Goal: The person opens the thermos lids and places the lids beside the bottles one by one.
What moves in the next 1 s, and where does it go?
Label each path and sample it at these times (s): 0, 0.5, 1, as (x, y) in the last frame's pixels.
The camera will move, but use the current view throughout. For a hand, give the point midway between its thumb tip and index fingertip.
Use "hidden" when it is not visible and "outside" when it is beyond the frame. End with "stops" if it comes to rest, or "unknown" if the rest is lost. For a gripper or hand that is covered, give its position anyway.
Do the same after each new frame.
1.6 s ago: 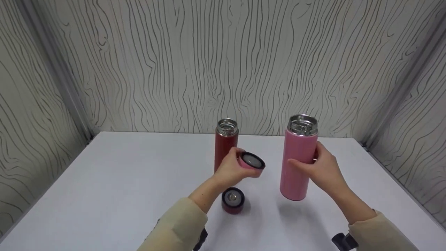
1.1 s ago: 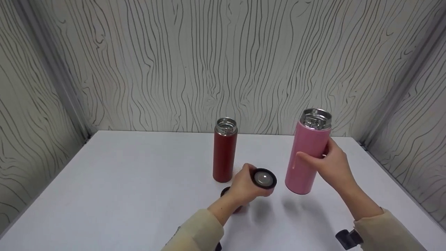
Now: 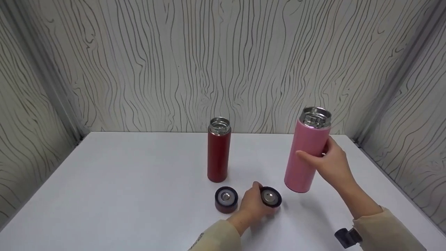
left hand: (277, 205) (275, 207) (268, 197)

